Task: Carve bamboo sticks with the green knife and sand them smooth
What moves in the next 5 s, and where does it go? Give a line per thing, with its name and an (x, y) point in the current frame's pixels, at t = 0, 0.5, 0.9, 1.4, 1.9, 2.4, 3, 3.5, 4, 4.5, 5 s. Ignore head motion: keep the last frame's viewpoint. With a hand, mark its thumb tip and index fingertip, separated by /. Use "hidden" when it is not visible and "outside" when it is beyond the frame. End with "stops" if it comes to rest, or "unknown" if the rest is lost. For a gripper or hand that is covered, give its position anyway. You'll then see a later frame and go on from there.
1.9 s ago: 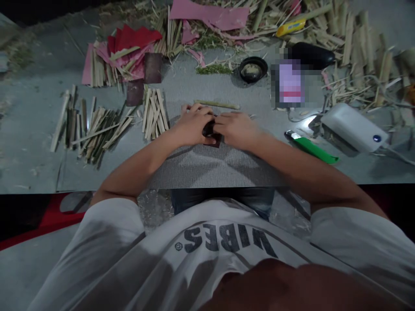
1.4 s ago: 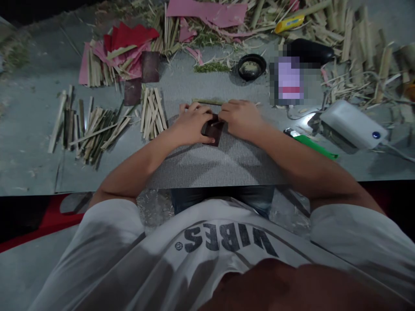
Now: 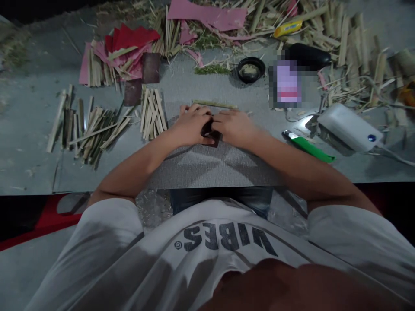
pale thin bamboo strip: (228, 119) (234, 115) (233, 116) (227, 124) (228, 120) (234, 114) (227, 122) (233, 117) (234, 118) (227, 124) (227, 122)

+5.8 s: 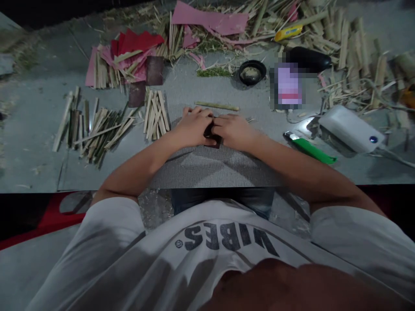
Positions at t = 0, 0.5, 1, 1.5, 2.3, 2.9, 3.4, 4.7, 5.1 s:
pale thin bamboo strip: (229, 124) (234, 120) (237, 119) (231, 126) (223, 118) (221, 115) (221, 117) (226, 127) (225, 125)
left hand: (214, 143)/(214, 128) (214, 143)/(215, 127) (214, 143)/(216, 127) (214, 144)/(217, 128) (218, 123)/(212, 120) (213, 104)/(204, 113) (218, 113)/(202, 114) (214, 144)/(217, 126) (214, 146)/(217, 126)
right hand: (221, 130)/(216, 134) (224, 125)/(219, 129) (225, 125)/(220, 129) (223, 128)/(219, 132) (223, 118)/(220, 120) (231, 119)/(227, 119) (228, 121)/(228, 121) (221, 132)/(219, 135) (226, 125)/(222, 130)

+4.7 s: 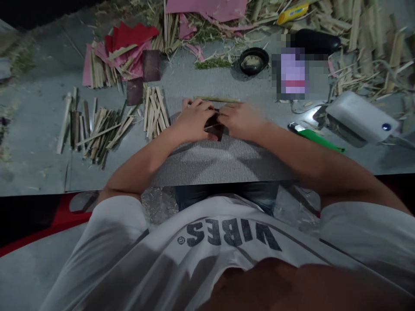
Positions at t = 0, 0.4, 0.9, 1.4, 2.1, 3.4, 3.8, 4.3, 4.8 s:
pale thin bamboo strip: (227, 122) (227, 119) (227, 116) (225, 121) (228, 94) hidden hidden hidden hidden
greenish bamboo strip: (217, 99) (217, 99) (217, 99) (217, 99) (217, 99) (226, 109) (222, 117) (222, 115) (219, 121)
left hand: (215, 140)/(217, 120) (216, 142)/(218, 121) (218, 141)/(218, 120) (217, 140)/(217, 120) (215, 142)/(217, 116) (217, 129)/(214, 109) (217, 129)/(214, 114) (225, 125)/(213, 114) (227, 129)/(219, 118)
right hand: (223, 127)/(220, 130) (227, 120)/(223, 124) (228, 116)/(225, 123) (221, 122)/(218, 125) (242, 98)/(234, 98) (230, 110)/(225, 110) (232, 117)/(223, 121) (232, 115)/(227, 117) (229, 120)/(223, 121)

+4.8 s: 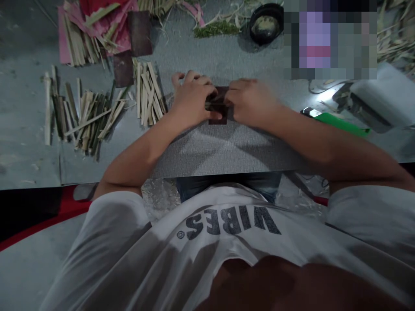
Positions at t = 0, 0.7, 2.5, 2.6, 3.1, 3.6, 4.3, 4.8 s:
greenish bamboo strip: (222, 104) (225, 98) (230, 98) (231, 98) (213, 104) (214, 101) (224, 102) (221, 99)
left hand: (230, 114)/(221, 101) (218, 116)/(217, 100) stops
right hand: (233, 104)/(225, 105) (234, 99)/(224, 103) (234, 102)/(223, 102) (236, 97)/(230, 101) (221, 107)/(216, 107) (220, 106)/(211, 104) (230, 103)/(223, 107) (229, 97)/(224, 101)

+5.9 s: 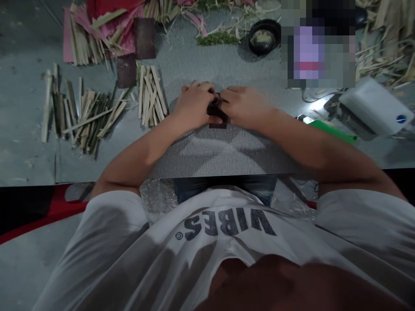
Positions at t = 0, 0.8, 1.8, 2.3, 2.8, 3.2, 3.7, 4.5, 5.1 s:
greenish bamboo strip: (216, 107) (216, 106) (222, 103) (224, 105) (217, 109) (220, 109) (214, 105) (215, 112) (216, 110)
left hand: (220, 120)/(222, 107) (220, 118)/(219, 110) (218, 120)/(220, 108) (217, 121)/(220, 105) (219, 117)/(217, 109) (216, 122)/(218, 111) (216, 120)/(216, 111) (217, 122)/(218, 113) (216, 121)/(215, 114)
right hand: (228, 111)/(222, 110) (224, 107)/(216, 109) (226, 104)/(215, 104) (233, 102)/(222, 105) (229, 109)/(223, 110) (231, 109)/(225, 111) (224, 110)/(221, 117) (222, 109)/(217, 113) (220, 110)/(218, 116)

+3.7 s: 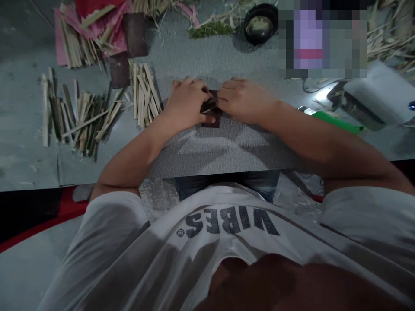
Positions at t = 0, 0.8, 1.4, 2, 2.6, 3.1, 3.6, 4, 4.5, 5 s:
greenish bamboo strip: (210, 101) (212, 108) (213, 106) (200, 123) (199, 125) (205, 113) (212, 104) (210, 105) (202, 118) (201, 118)

